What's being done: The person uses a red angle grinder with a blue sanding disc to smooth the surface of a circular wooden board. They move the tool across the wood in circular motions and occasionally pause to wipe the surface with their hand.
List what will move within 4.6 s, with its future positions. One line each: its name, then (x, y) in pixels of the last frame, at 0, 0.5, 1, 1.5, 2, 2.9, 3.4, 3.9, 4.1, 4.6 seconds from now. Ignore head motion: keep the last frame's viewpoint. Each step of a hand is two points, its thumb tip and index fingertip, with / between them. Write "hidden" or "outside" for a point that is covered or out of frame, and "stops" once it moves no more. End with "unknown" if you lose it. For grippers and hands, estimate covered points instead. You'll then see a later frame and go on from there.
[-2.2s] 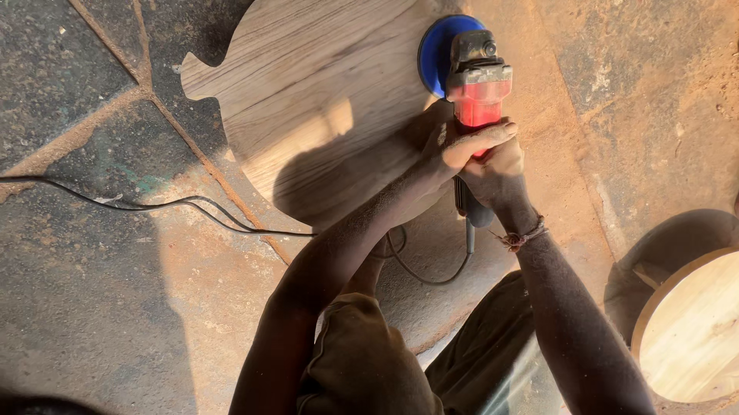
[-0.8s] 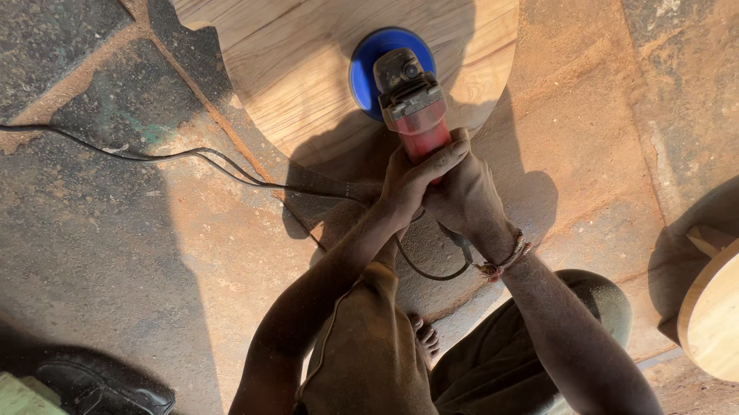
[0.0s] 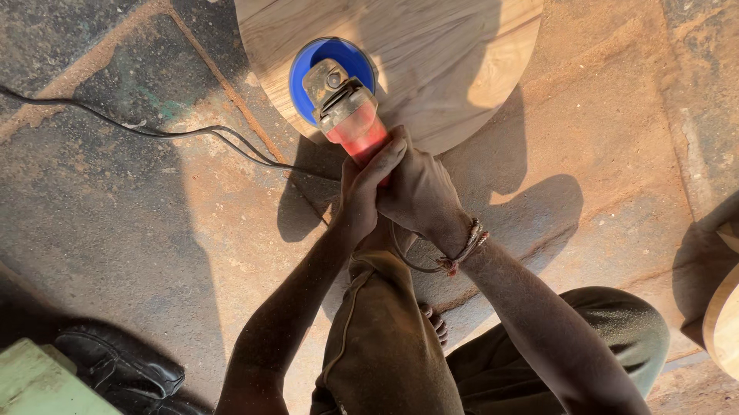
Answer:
red angle grinder with blue sanding disc: (349, 115) (466, 120) (448, 124) (403, 159) (555, 138) (601, 153) (363, 140) (367, 175) (421, 178) (495, 121)
left hand: (404, 154)/(413, 146) (501, 168)/(496, 158) (474, 176)/(474, 161) (440, 199)/(442, 194) (522, 205)/(508, 191) (284, 267)/(279, 266) (381, 192)/(396, 174) (403, 211)/(409, 206) (450, 223)/(454, 212) (527, 172)/(523, 164)
right hand: (385, 183)/(401, 156) (454, 186)/(480, 160) (432, 187)/(453, 166) (413, 218)/(432, 189) (509, 200)/(542, 174) (540, 214)/(570, 190) (366, 203)/(391, 169) (377, 231)/(395, 202) (412, 236)/(436, 211) (469, 185)/(499, 161)

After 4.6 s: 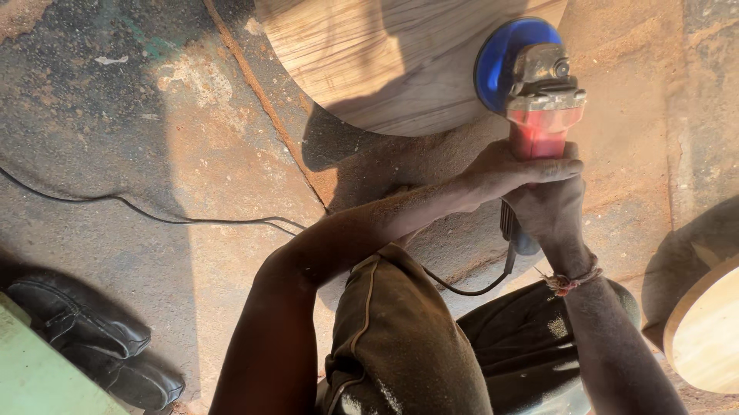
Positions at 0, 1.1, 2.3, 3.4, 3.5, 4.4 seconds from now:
red angle grinder with blue sanding disc: (543, 113) (521, 143) (586, 100) (564, 79) (579, 79) (468, 83)
left hand: (572, 175)/(557, 163) (555, 207)/(543, 187) (612, 175)/(598, 160) (590, 148)/(583, 136) (590, 150)/(588, 141) (502, 141)/(505, 134)
right hand: (500, 178)/(537, 158) (499, 208)/(530, 182) (529, 175)/(569, 151) (519, 156)/(550, 132) (516, 155)/(552, 130) (451, 157)/(479, 130)

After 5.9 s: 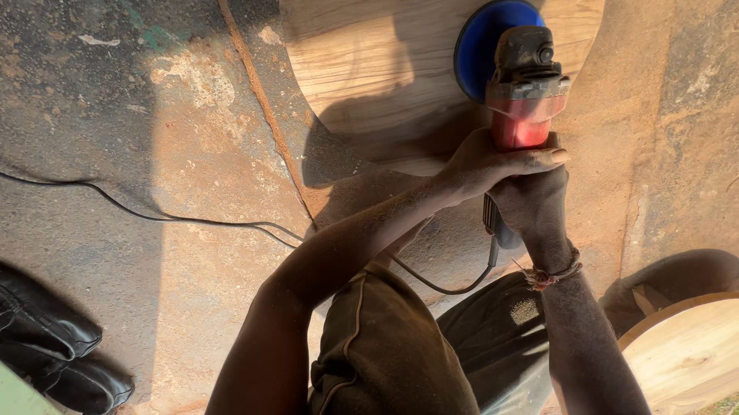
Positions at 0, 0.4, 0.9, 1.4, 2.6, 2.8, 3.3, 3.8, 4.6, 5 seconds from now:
red angle grinder with blue sanding disc: (524, 100) (574, 98) (352, 53) (536, 73) (491, 38) (560, 44) (552, 87) outside (600, 49) (305, 18)
left hand: (546, 164)/(538, 153) (570, 154)/(559, 142) (403, 105)/(409, 91) (563, 135)/(553, 125) (525, 97)/(530, 88) (586, 110)/(575, 103) (569, 151)/(555, 133) (446, 45)/(446, 27) (613, 117)/(591, 103) (388, 62)/(393, 83)
right hand: (486, 172)/(509, 151) (515, 151)/(543, 137) (374, 139)/(396, 101) (498, 150)/(519, 127) (469, 121)/(496, 92) (509, 129)/(546, 97) (492, 149)/(525, 128) (401, 86)/(416, 43) (522, 122)/(551, 99) (353, 106)/(360, 63)

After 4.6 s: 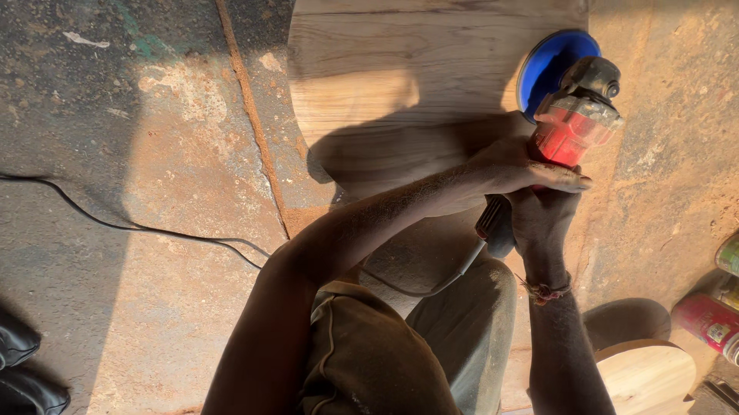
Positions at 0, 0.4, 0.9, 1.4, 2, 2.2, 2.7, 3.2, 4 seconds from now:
red angle grinder with blue sanding disc: (573, 122) (312, 52) (509, 45) (587, 105) outside outside (581, 14) (436, 46) (427, 17)
left hand: (579, 185)/(560, 165) (389, 109)/(389, 123) (539, 115)/(532, 107) (575, 173)/(557, 158) (389, 49)/(400, 34) (458, 32)/(471, 18) (610, 87)/(590, 80) (474, 105)/(471, 80) (439, 75)/(444, 52)
right hand: (501, 174)/(528, 157) (349, 140)/(360, 102) (471, 131)/(508, 97) (518, 162)/(540, 147) (355, 95)/(376, 47) (398, 70)/(439, 31) (522, 101)/(553, 77) (412, 128)/(446, 97) (390, 107)/(422, 72)

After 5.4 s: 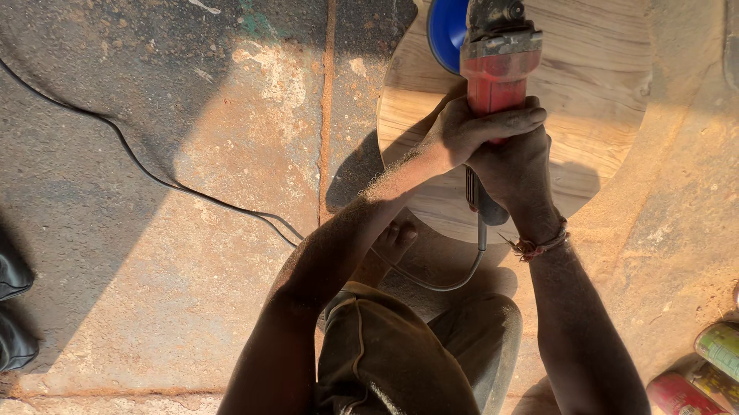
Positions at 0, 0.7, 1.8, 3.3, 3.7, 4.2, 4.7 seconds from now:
red angle grinder with blue sanding disc: (499, 65) (537, 45) (525, 48) (481, 94) (523, 47) (647, 69) (678, 140)
left hand: (526, 120)/(516, 95) (553, 106)/(559, 94) (561, 103)/(560, 89) (517, 148)/(507, 132) (557, 105)/(556, 92) (666, 136)/(638, 127) (690, 203)/(668, 196)
right hand: (456, 137)/(496, 109) (494, 128)/(533, 100) (495, 123)/(528, 97) (462, 163)/(492, 134) (498, 125)/(530, 103) (587, 138)/(598, 141) (605, 185)/(628, 178)

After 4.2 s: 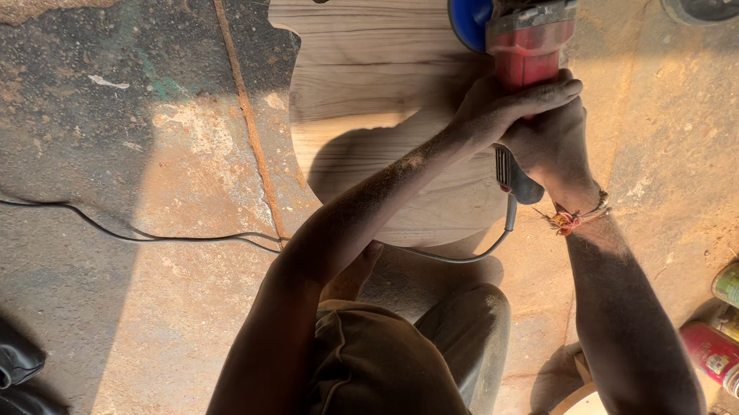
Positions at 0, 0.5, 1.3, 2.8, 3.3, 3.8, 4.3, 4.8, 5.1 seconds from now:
red angle grinder with blue sanding disc: (528, 39) (581, 97) (468, 16) (544, 207) (439, 204) (476, 155) (548, 183) (361, 148) (435, 195)
left hand: (563, 98)/(549, 90) (606, 155)/(595, 150) (501, 65)/(504, 62) (560, 260)/(550, 253) (456, 257)/(452, 248) (493, 205)/(491, 200) (555, 231)/(551, 222) (394, 197)/(400, 191) (457, 242)/(455, 233)
right hand: (490, 119)/(503, 118) (528, 156)/(548, 143) (444, 94)/(466, 81) (493, 250)/(520, 240) (411, 258)/(435, 243) (446, 214)/(472, 195) (495, 224)/(523, 211) (372, 213)/(388, 194) (416, 244)/(440, 231)

